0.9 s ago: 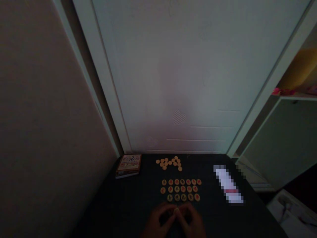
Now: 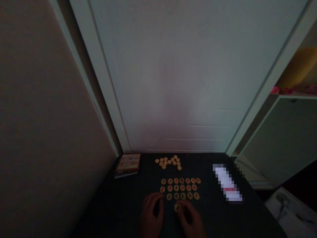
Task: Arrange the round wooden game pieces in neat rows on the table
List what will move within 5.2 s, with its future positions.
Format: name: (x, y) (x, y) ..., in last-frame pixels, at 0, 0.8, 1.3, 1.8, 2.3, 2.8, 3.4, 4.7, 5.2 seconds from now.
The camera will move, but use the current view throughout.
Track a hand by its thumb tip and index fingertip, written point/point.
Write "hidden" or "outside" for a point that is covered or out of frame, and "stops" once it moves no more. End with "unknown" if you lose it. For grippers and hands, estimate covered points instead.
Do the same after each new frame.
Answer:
round wooden game piece: (177, 208) (176, 207) (174, 210) (173, 208) (173, 212) (175, 210) (174, 209) (174, 209) (170, 208)
left hand: (163, 202)/(165, 197) (167, 206)/(170, 197) (173, 208)/(174, 209) (173, 212)/(174, 205) (175, 215)/(176, 209) (174, 209)/(175, 210) (173, 213)/(175, 205) (175, 209)/(176, 208) (169, 211)/(171, 203)
right hand: (177, 210)/(176, 205) (177, 210)/(175, 206) (174, 213)/(172, 211) (175, 210)/(172, 209) (176, 209)/(175, 213) (173, 212)/(173, 212) stops

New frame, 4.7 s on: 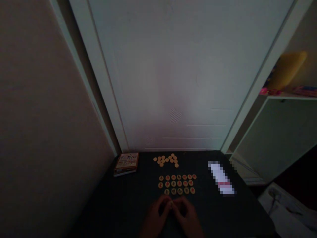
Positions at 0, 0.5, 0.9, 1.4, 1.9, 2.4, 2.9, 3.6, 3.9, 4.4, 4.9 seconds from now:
round wooden game piece: (171, 202) (167, 202) (159, 195) stops
round wooden game piece: (177, 165) (177, 165) (177, 165) (177, 165) (177, 165) (176, 165) (179, 164) (176, 206) (173, 205) (172, 207) (169, 202)
left hand: (172, 203)/(174, 202) (166, 205)/(168, 198) (159, 197)/(162, 193) (160, 197)/(162, 194) (159, 197)/(161, 194) (158, 198)/(161, 194) (159, 198)/(161, 194) (173, 207)/(175, 206) (171, 205)/(173, 205) (176, 211)/(175, 205) (171, 205)/(169, 200)
right hand: (172, 205)/(171, 206) (173, 204)/(172, 204) (174, 203)/(173, 204) (174, 203)/(173, 205) (177, 176)/(176, 176) (176, 166)/(177, 164) (179, 165)/(179, 163) (175, 204)/(172, 201) (175, 201)/(169, 199) (174, 202)/(167, 207) (173, 205)/(168, 203)

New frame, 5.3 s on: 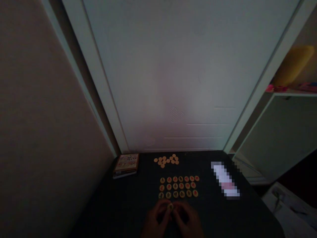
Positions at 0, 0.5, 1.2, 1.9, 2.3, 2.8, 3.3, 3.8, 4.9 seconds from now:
left hand: (172, 208)/(172, 206) (173, 211)/(175, 204) (176, 215)/(177, 208) (174, 210)/(174, 206) (172, 207)/(173, 209) (173, 211)/(175, 205) (176, 214)/(177, 208) stops
right hand: (173, 211)/(171, 207) (174, 211)/(172, 206) (176, 206)/(175, 212) (172, 213)/(172, 208) (170, 216)/(169, 211) (174, 211)/(171, 207) (176, 208)/(173, 213) (177, 208)/(173, 207) (176, 207)/(174, 212)

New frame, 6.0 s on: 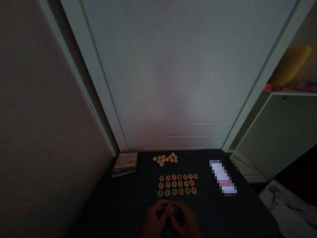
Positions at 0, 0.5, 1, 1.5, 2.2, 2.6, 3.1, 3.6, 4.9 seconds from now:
round wooden game piece: (172, 208) (172, 204) (173, 207) (173, 205) (172, 208) (172, 206) (173, 209) (172, 211) (155, 178)
left hand: (172, 205)/(174, 206) (171, 207)/(174, 200) (175, 211)/(176, 205) (172, 208)/(174, 204) (171, 206)/(173, 206) (172, 209)/(174, 203) (174, 213)/(175, 206) (173, 214)/(176, 208) (156, 176)/(157, 176)
right hand: (170, 215)/(169, 207) (172, 210)/(170, 202) (174, 206)/(171, 207) (173, 208)/(171, 204) (171, 212)/(169, 206) (173, 209)/(171, 205) (173, 206)/(173, 208) stops

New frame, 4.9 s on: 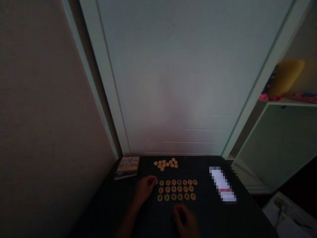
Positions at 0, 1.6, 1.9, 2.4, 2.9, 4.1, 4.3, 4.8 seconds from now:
round wooden game piece: (162, 169) (164, 170) (165, 170) (171, 209) (169, 210) (174, 210) stops
left hand: (157, 180)/(158, 180) (164, 173)/(163, 174) (165, 171)/(165, 172) (173, 212)/(173, 209) (171, 212)/(172, 208) (174, 217)/(175, 209) stops

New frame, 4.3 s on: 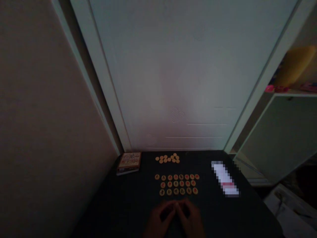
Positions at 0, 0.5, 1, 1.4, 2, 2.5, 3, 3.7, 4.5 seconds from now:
left hand: (177, 211)/(178, 203) (175, 209)/(177, 202) (175, 208)/(176, 201) (175, 207)/(175, 203) (173, 204)/(175, 203) (173, 206)/(177, 200) (175, 207)/(177, 200) (176, 213)/(177, 204) (176, 213)/(178, 204)
right hand: (176, 204)/(175, 208) (175, 205)/(174, 205) (176, 204)/(173, 206) (175, 207)/(173, 205) (173, 210)/(171, 204) (174, 207)/(173, 202) stops

